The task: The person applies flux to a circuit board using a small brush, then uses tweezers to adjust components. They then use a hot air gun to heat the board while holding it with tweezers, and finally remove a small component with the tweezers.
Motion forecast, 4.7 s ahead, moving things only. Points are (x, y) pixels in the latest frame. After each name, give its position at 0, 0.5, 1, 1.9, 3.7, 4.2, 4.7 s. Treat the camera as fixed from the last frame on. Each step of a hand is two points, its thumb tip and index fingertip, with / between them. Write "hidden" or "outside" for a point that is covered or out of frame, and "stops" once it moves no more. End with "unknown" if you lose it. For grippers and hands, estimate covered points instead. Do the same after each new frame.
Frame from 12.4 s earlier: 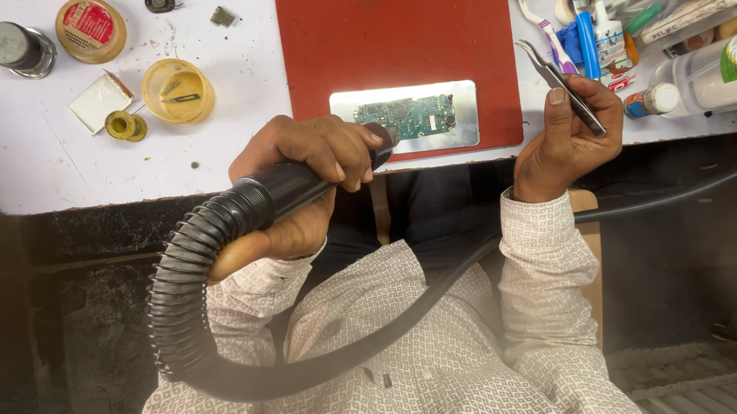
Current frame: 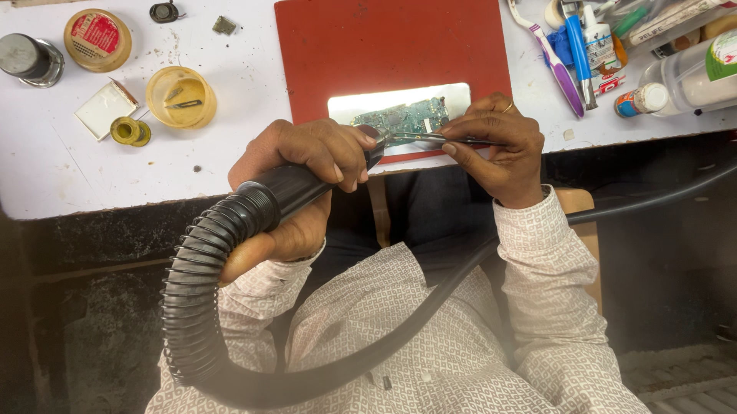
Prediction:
curved metal tweezers: (443, 138) (449, 144) (519, 121) hidden hidden hidden hidden
right hand: (442, 144)/(448, 134) (447, 148)/(453, 142) (516, 131)/(530, 116) outside outside unknown

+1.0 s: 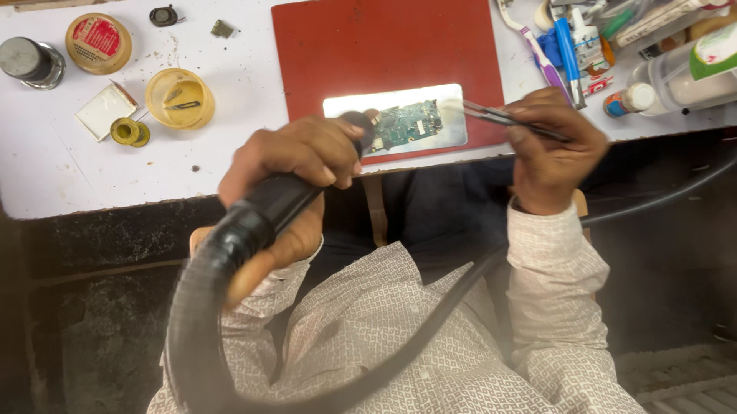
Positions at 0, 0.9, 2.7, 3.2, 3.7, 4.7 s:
black hot air gun with hose: hidden (732, 118) outside outside outside hidden
curved metal tweezers: (509, 120) hidden hidden hidden hidden (443, 173)
right hand: (506, 130)/(519, 115) outside outside unknown

